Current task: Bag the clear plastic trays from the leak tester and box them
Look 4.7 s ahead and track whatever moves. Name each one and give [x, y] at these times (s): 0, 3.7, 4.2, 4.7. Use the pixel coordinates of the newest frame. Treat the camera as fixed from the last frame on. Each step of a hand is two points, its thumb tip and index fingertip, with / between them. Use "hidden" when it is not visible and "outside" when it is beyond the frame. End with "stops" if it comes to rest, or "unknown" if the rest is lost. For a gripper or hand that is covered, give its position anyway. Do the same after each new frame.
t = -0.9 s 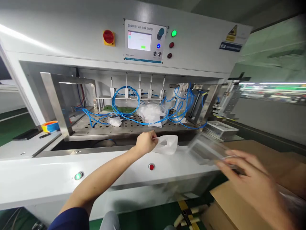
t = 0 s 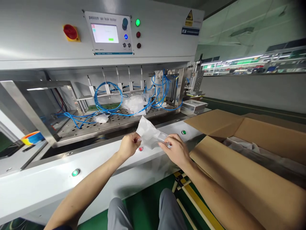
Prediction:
white protective bag: [149, 133] [225, 197] outside outside
open cardboard box: [253, 160] [253, 160] [276, 165] [264, 161]
left hand: [139, 141]/[139, 141] [213, 180]/[214, 187] [238, 171]/[241, 158] [223, 168]/[229, 161]

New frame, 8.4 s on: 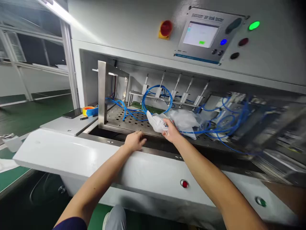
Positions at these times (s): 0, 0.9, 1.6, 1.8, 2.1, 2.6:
clear L-shaped plastic tray: hidden [217, 164] [226, 171] [229, 175] [234, 193] [253, 208]
white protective bag: [157, 123] [194, 190] [209, 221] [212, 220] [198, 211] [187, 190]
left hand: [146, 140]/[144, 135] [203, 158]/[195, 152] [221, 181]/[213, 180] [217, 177]/[211, 177] [216, 179]/[214, 181] [205, 166]/[202, 165]
right hand: [165, 120]/[164, 123] [235, 164]/[209, 164] [247, 179]/[225, 172] [250, 190]/[226, 177] [259, 209]/[255, 177] [270, 224]/[265, 195]

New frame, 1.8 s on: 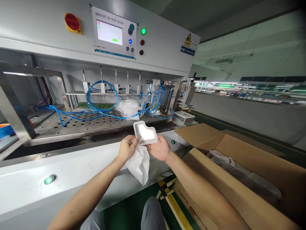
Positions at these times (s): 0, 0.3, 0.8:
clear L-shaped plastic tray: [145, 133] [147, 142] [154, 144]
white protective bag: [139, 164] [131, 164] [127, 156]
right hand: [154, 136]/[144, 135] [156, 143]/[155, 128] [161, 148]/[157, 135]

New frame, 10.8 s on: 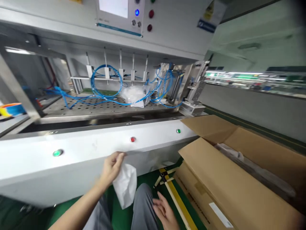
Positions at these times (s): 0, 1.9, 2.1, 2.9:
white protective bag: [125, 185] hidden hidden [116, 190]

